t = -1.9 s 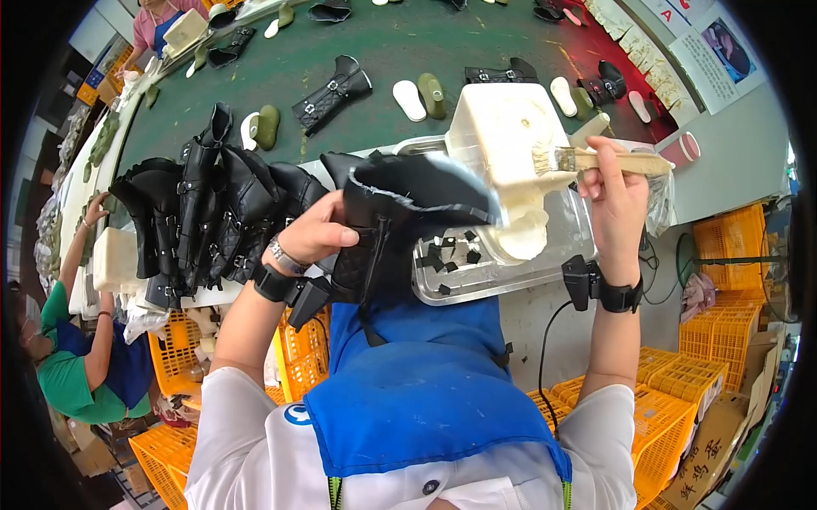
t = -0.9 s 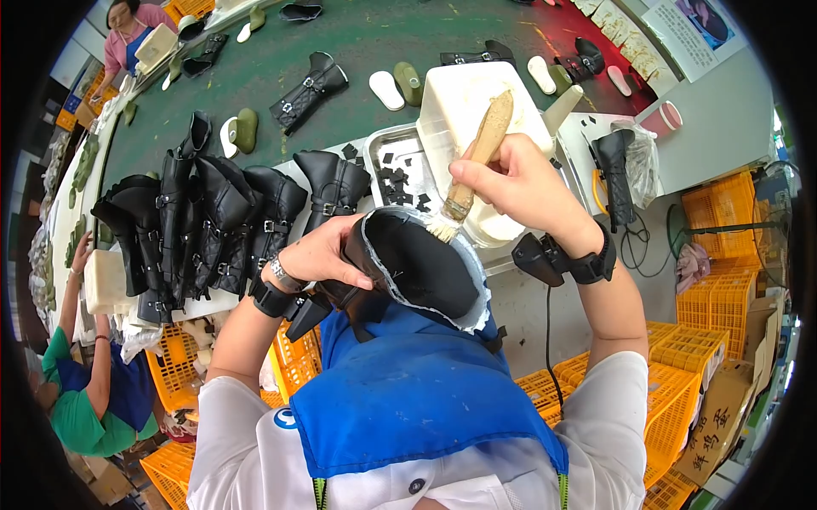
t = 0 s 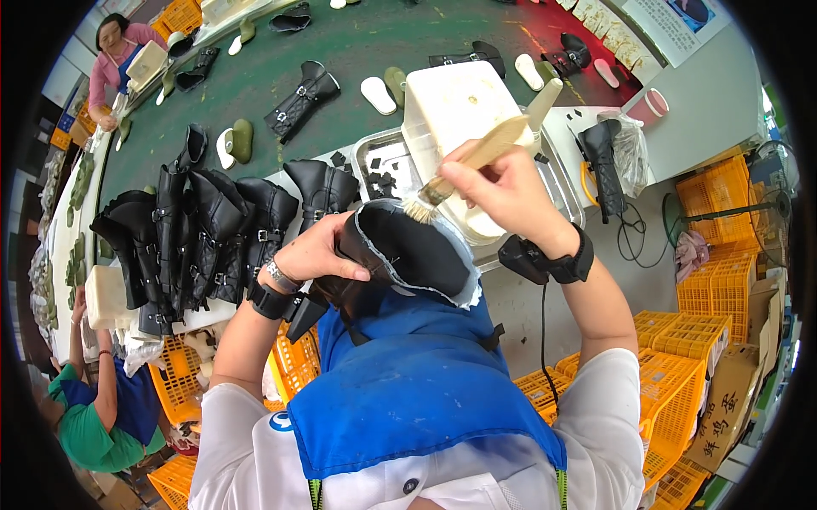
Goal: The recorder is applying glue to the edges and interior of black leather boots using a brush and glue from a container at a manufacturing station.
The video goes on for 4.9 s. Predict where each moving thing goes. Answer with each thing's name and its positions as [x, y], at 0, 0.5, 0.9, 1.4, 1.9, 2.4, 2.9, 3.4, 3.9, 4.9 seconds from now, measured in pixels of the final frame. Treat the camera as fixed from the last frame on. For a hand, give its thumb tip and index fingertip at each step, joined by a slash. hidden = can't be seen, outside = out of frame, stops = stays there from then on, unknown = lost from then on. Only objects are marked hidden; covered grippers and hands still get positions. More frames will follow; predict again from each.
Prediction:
black buckled leather boot upper: [393, 259] [270, 195] [125, 204] [67, 164] [93, 191] [93, 191] hidden hidden hidden hidden
wooden glue brush: [467, 163] [519, 199] [492, 194] stops
black buckled leather boot: [604, 166] [604, 166] [604, 166] [604, 166] [604, 166] [604, 166] [604, 166] [602, 159] [639, 183] [654, 343]
left hand: [371, 284]/[388, 226] [232, 213]/[258, 170] [104, 250]/[96, 213] [69, 181]/[55, 166] [91, 230]/[80, 201] [85, 256]/[74, 229] [392, 343]/[407, 314] [361, 345]/[367, 320] [378, 353]/[401, 326] [642, 351]/[650, 350]
right hand: [446, 168]/[443, 170] [507, 209]/[509, 208] [534, 202]/[532, 188] [601, 241]/[602, 245] [598, 317]/[603, 320] [587, 277]/[584, 282] [587, 263]/[586, 280] [604, 201]/[627, 188] [638, 233]/[627, 226] [615, 375]/[620, 369]

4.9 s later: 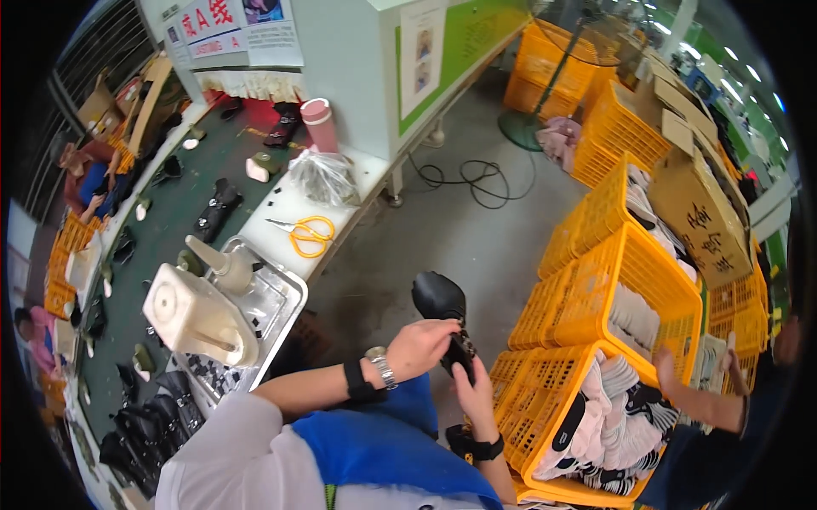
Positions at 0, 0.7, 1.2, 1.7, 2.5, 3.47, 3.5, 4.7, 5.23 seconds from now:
black buckled leather boot: [447, 321] [565, 230] [566, 134] [568, 87] [588, 70] [599, 66] [600, 67] [659, 73] [673, 79]
left hand: [446, 337]/[457, 328] [549, 214]/[554, 215] [560, 127]/[563, 142] [563, 88]/[562, 90] [583, 68]/[584, 74] [594, 64]/[601, 69] [595, 65]/[602, 70] [653, 66]/[655, 67] [670, 95]/[672, 96]
right hand: [455, 368]/[467, 353] [578, 242]/[577, 235] [583, 145]/[577, 149] [564, 98]/[569, 94] [596, 75]/[591, 77] [608, 74]/[606, 71] [609, 74]/[607, 71] [653, 108]/[655, 110] [653, 116]/[654, 118]

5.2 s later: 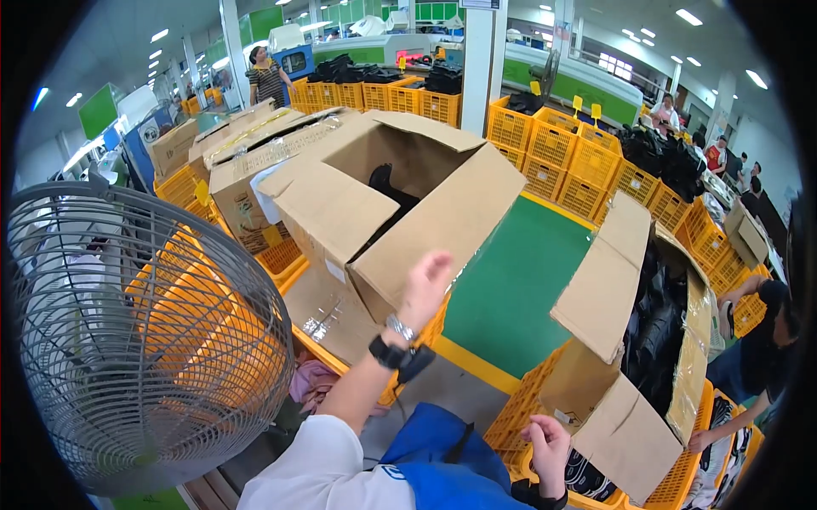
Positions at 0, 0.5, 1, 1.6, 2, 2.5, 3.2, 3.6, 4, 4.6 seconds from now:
left hand: [447, 268]/[447, 258] outside unknown
right hand: [533, 426]/[531, 419] outside/[567, 502] outside outside outside unknown

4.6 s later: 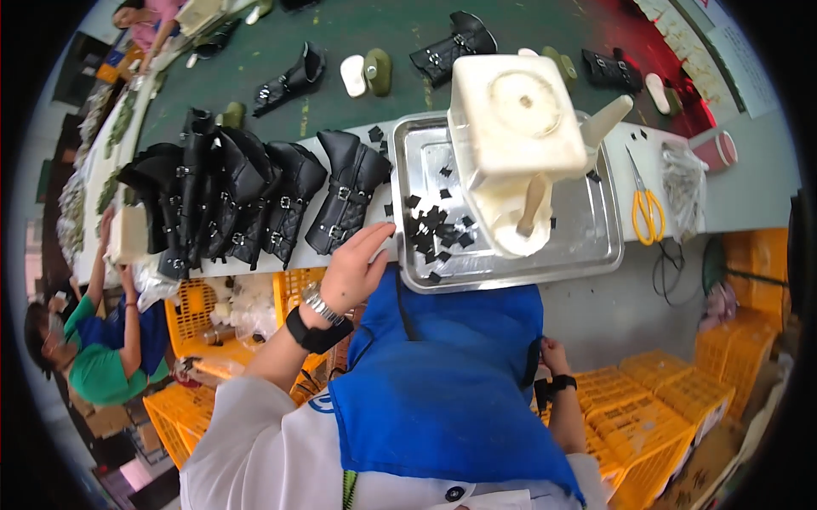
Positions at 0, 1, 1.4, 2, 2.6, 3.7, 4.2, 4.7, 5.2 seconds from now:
wooden glue brush: [531, 207] [531, 207] [531, 207] [531, 207] [531, 207] [531, 207] [531, 207] [531, 207] [574, 231]
black buckled leather boot upper: [345, 191] [345, 191] [345, 191] [345, 191] [345, 191] [399, 191] [404, 207] [336, 190] [338, 204]
left hand: [383, 253]/[393, 227] [313, 289]/[302, 295] [320, 310]/[320, 297] [313, 290]/[307, 283] [328, 286]/[325, 258] [382, 284]/[367, 196] [390, 293]/[356, 190] [318, 236]/[352, 184] [296, 241]/[367, 202]
right hand: [541, 339]/[538, 342] [521, 338]/[528, 335] [516, 361]/[514, 357] [483, 334]/[484, 334] [521, 332]/[515, 326] [421, 259]/[416, 217] [414, 239]/[394, 233] [535, 221]/[548, 198] [570, 224]/[574, 224]

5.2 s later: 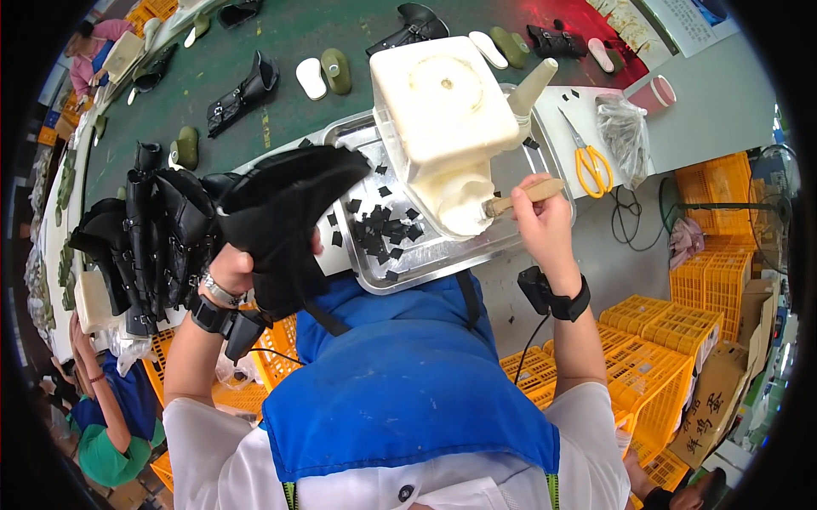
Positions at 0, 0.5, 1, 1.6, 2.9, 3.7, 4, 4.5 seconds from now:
wooden glue brush: [521, 198] [540, 203] [536, 222] [548, 222] [531, 213] [498, 216] [488, 233] [482, 221]
black buckled leather boot upper: [283, 223] [392, 253] [413, 262] [403, 260] [389, 225] [371, 196] [360, 185] [358, 187]
left hand: [247, 267]/[310, 214] [345, 282]/[405, 266] [378, 287]/[430, 263] [360, 325]/[410, 246] [381, 269]/[389, 215] [361, 247]/[367, 186] [350, 223]/[352, 178] [356, 229]/[346, 182]
right hand: [515, 191]/[519, 191] [546, 193]/[545, 191] [512, 227]/[517, 210] [530, 221]/[530, 212] [507, 209]/[508, 206] [471, 213]/[476, 209] [452, 240]/[454, 240] [458, 215]/[461, 208]

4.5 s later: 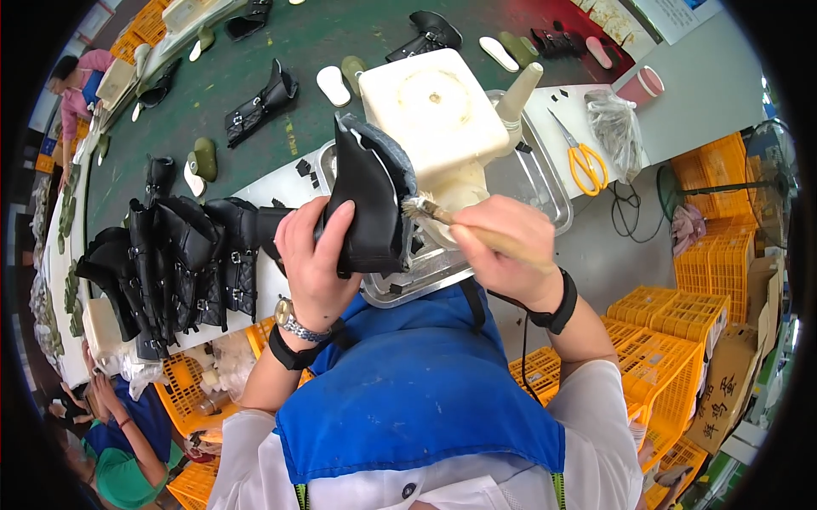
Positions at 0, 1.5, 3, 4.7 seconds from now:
wooden glue brush: [479, 233] [458, 191] hidden [478, 200]
black buckled leather boot upper: [357, 204] [387, 292] [204, 181] [282, 176]
left hand: [359, 247]/[346, 204] [363, 319]/[378, 278] [182, 243]/[225, 188] [318, 229]/[251, 183]
right hand: [456, 229]/[458, 222] [434, 211]/[457, 217] [462, 217]/[467, 214] [476, 296]/[442, 262]

